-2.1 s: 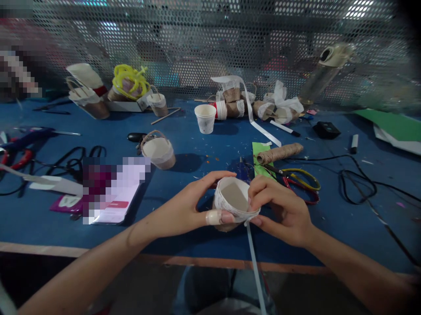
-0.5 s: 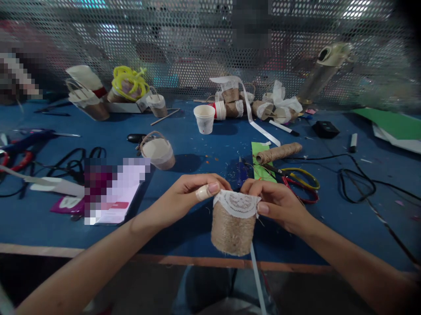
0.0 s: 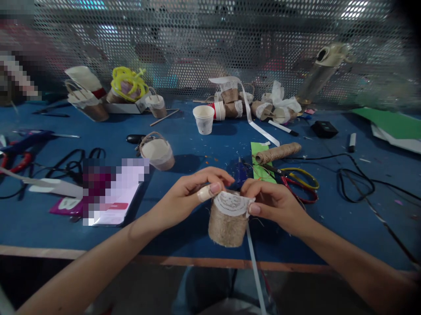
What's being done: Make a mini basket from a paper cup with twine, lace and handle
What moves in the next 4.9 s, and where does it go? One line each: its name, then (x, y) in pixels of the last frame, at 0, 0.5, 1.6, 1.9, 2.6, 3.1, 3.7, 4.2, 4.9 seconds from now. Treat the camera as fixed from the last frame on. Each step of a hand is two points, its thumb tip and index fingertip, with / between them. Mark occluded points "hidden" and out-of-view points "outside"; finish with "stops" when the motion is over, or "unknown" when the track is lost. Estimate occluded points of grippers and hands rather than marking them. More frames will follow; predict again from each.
twine-wrapped paper cup with white lace trim: (230, 219) (223, 194) (219, 185) (215, 182) (211, 176) (215, 182) (218, 176) (220, 174) (215, 178)
blue hot glue gun: (240, 175) (240, 175) (240, 175) (240, 175) (253, 179) (272, 168) (271, 173) (276, 173) (300, 181)
left hand: (221, 188)/(225, 196) (239, 211)/(233, 174) (225, 193)/(221, 164) (221, 186)/(218, 167) (209, 170)/(210, 160) (222, 181)/(218, 168) (227, 186)/(218, 162) (234, 190)/(215, 159) (222, 197)/(213, 163)
right hand: (248, 212)/(250, 209) (239, 208)/(250, 211) (265, 178)/(257, 179) (272, 180)/(266, 188) (263, 191)/(261, 179) (236, 181)/(244, 178) (234, 182)/(244, 183) (238, 180)/(247, 184) (268, 189)/(279, 192)

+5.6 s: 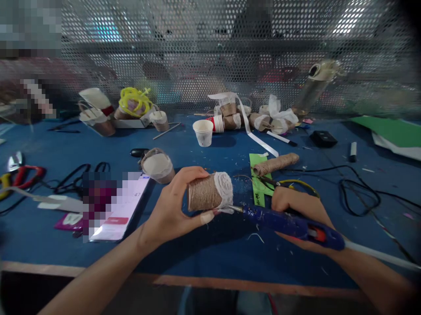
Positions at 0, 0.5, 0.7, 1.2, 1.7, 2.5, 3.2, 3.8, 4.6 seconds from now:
blue hot glue gun: (292, 226) (290, 230) (289, 233) (286, 234) (283, 234) (286, 232) (281, 237) (280, 232) (284, 233)
left hand: (213, 209)/(207, 177) (215, 208)/(207, 177) (215, 208)/(206, 178) (215, 207)/(207, 177) (216, 207)/(207, 177) (214, 205)/(205, 176) (212, 196)/(204, 175) (220, 203)/(209, 180) (222, 208)/(211, 184)
right hand: (273, 222)/(286, 225) (272, 219)/(287, 225) (275, 215)/(287, 227) (274, 209)/(285, 226) (271, 208)/(281, 225) (274, 214)/(278, 223) (272, 213)/(275, 228) (272, 211)/(275, 223) (271, 213)/(276, 221)

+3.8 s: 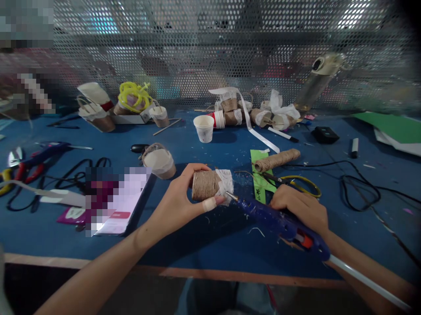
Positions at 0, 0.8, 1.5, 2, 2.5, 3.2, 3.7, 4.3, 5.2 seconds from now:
twine-wrapped paper cup with white lace trim: (212, 186) (213, 189) (215, 193) (215, 195) (214, 194) (214, 195) (214, 195) (214, 194) (216, 198)
blue hot glue gun: (281, 225) (286, 226) (287, 229) (289, 223) (290, 229) (290, 230) (290, 226) (296, 232) (292, 227)
left hand: (221, 198)/(210, 174) (223, 202)/(212, 178) (224, 208)/(214, 181) (225, 211)/(216, 182) (225, 209)/(214, 182) (225, 213)/(215, 183) stops
right hand: (273, 205)/(275, 217) (272, 207)/(277, 215) (274, 212)/(278, 217) (268, 209)/(277, 214) (274, 214)/(281, 220) (272, 214)/(280, 220) (271, 212)/(280, 220) (271, 217)/(279, 217) (271, 214)/(281, 220)

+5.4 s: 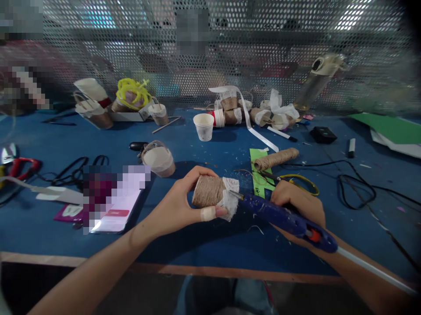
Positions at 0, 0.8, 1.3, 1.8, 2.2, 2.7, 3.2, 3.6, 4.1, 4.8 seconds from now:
twine-wrapped paper cup with white lace trim: (216, 195) (215, 195) (214, 193) (214, 193) (214, 193) (214, 193) (216, 196) (220, 198) (227, 204) (237, 205)
blue hot glue gun: (289, 220) (291, 227) (289, 219) (291, 226) (288, 221) (290, 229) (293, 222) (292, 205) (289, 193) (283, 188)
left hand: (226, 213)/(216, 184) (226, 214)/(216, 184) (223, 211)/(214, 182) (221, 211)/(214, 181) (222, 212)/(215, 182) (223, 211)/(215, 183) (224, 214)/(217, 185) (226, 216)/(220, 183) (228, 220)/(229, 180) (228, 201)/(236, 186)
right hand: (268, 209)/(281, 216) (270, 210)/(280, 218) (266, 210)/(281, 216) (268, 211)/(279, 217) (269, 207)/(280, 216) (271, 215)/(280, 219) (271, 207)/(280, 216) (267, 201)/(277, 205) (255, 204)/(263, 196) (253, 202)/(258, 191)

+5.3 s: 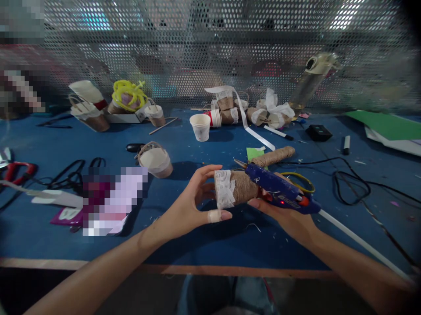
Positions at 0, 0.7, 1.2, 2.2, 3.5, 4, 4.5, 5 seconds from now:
blue hot glue gun: (280, 188) (288, 215) (288, 215) (289, 214) (289, 213) (289, 212) (291, 214) (292, 217)
left hand: (231, 215)/(222, 170) (220, 204)/(215, 169) (222, 210)/(217, 171) (220, 208)/(216, 172) (221, 210)/(215, 169) stops
right hand: (249, 199)/(262, 191) (262, 211)/(281, 216) (261, 212)/(284, 216) (264, 210)/(279, 216) (260, 214)/(280, 214) (261, 210)/(279, 212) (265, 209)/(286, 214) (264, 208)/(290, 215)

